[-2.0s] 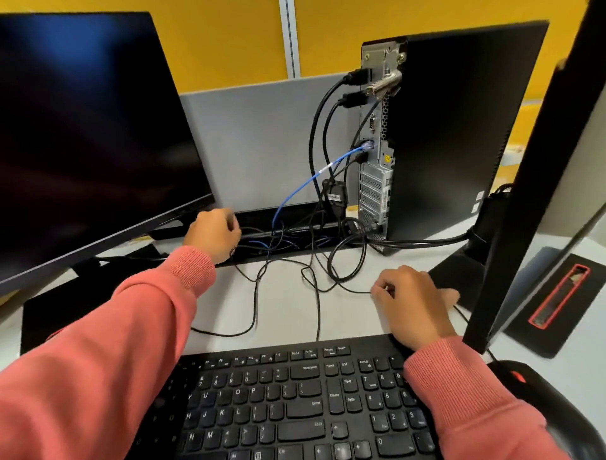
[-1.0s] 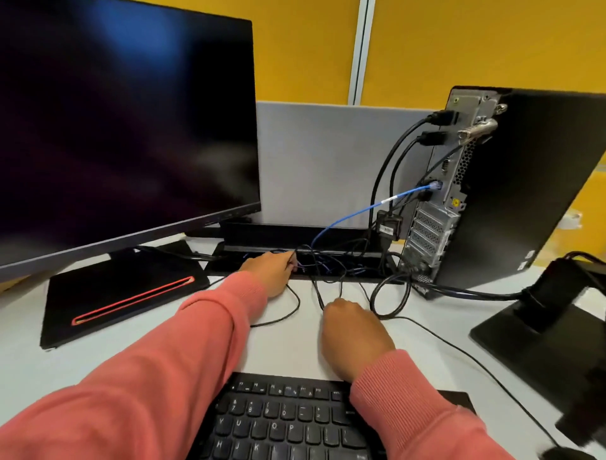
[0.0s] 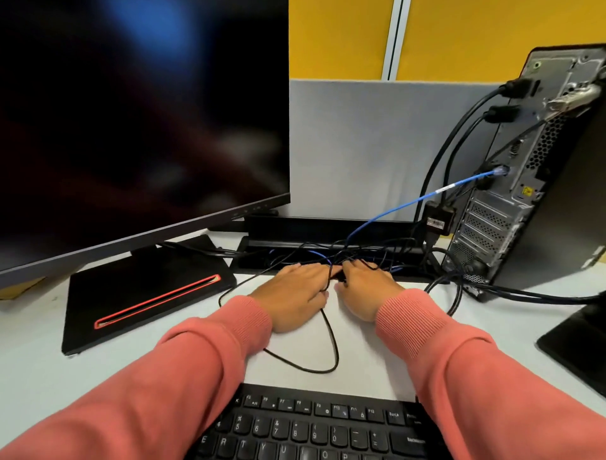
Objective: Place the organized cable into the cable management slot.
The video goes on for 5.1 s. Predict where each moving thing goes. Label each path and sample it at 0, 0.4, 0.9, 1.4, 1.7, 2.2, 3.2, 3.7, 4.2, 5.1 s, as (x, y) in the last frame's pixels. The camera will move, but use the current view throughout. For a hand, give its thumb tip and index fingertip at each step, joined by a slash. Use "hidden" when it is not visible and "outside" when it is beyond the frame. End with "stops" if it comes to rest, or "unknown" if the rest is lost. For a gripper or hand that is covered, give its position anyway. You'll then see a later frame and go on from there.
bunch of thin black cables: (331, 280) (334, 264) (327, 260) (318, 255) (322, 259) (314, 259) (298, 258) (305, 257) (295, 263) (354, 269)
left hand: (328, 289)/(341, 264) (326, 263)/(326, 274) (320, 265)/(333, 260) (321, 287)/(306, 249) (317, 270)/(306, 282) (298, 260)/(299, 265) (264, 253)/(266, 249) (295, 262)/(301, 251) (271, 257)/(264, 251) (333, 263)/(338, 231)
right hand: (338, 279)/(342, 274) (350, 271)/(345, 227) (327, 274)/(323, 271) (332, 264)/(333, 265) (328, 265)/(324, 265) (326, 285)/(299, 248) (309, 260)/(322, 272) (309, 266)/(299, 254) (307, 262)/(309, 276) (390, 271)/(380, 273)

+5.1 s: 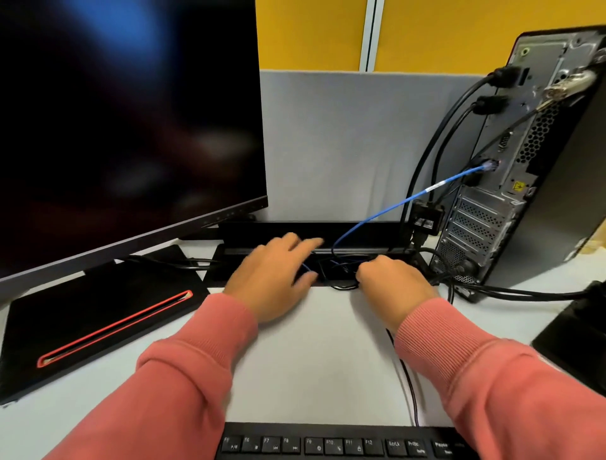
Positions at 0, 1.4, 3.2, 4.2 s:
bunch of thin black cables: (341, 275) (339, 263) (353, 269) (341, 267)
left hand: (318, 270)/(322, 234) (331, 278)/(343, 267) (334, 273)/(337, 265) (310, 274)/(305, 250)
right hand: (378, 274)/(368, 277) (348, 285)/(329, 282) (382, 275)/(374, 273) (385, 278)/(369, 275)

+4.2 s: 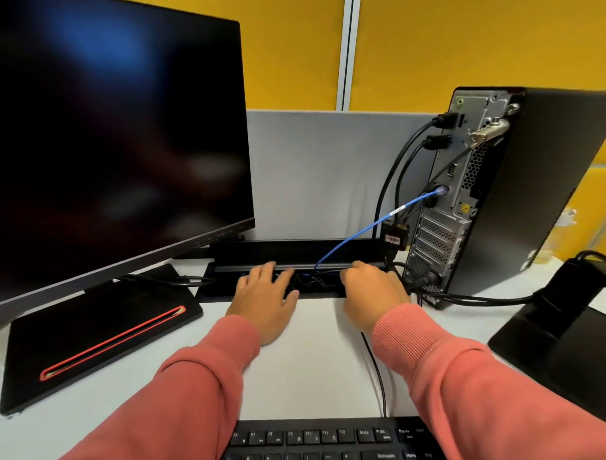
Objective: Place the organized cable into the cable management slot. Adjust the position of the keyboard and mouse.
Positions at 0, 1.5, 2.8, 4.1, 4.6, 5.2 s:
bunch of thin black cables: (322, 281) (354, 299) (346, 288) (329, 287) stops
black keyboard: (284, 446) (284, 446) (284, 446) outside outside outside
black wired mouse: hidden (499, 394) outside outside outside outside
left hand: (294, 288)/(290, 266) (368, 325)/(364, 291) (349, 309)/(357, 287) outside/(383, 452) outside/(313, 454) outside/(289, 455)
right hand: (360, 289)/(347, 287) (500, 403)/(484, 360) outside outside outside outside/(533, 444)

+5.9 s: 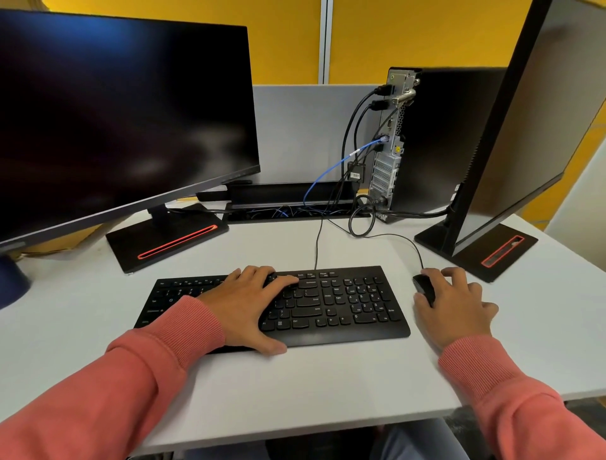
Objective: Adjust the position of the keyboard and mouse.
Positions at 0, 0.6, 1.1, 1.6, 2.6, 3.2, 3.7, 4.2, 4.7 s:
black keyboard: (272, 310) (267, 316) (267, 316) (267, 316) (272, 309) (283, 304) (283, 303) (271, 306) (265, 319)
black wired mouse: (432, 291) (439, 297) (439, 297) (439, 297) (430, 290) (429, 286) (429, 286) (447, 296) (447, 296)
black monitor: (532, 123) (542, 126) (517, 114) (499, 110) (504, 113) stops
left hand: (284, 347)/(296, 275) (431, 236)/(419, 223) (405, 197)/(398, 196) (391, 186)/(381, 193) (252, 369)/(252, 289) (235, 343)/(215, 281) (234, 343)/(216, 288) (257, 299)/(249, 270) (252, 304)/(248, 281)
right hand: (416, 290)/(426, 269) (476, 229)/(460, 231) (423, 207)/(419, 213) (410, 199)/(414, 203) (416, 294)/(414, 266) (419, 289)/(419, 270) (417, 288)/(418, 272) (397, 289)/(389, 277) (365, 291)/(361, 274)

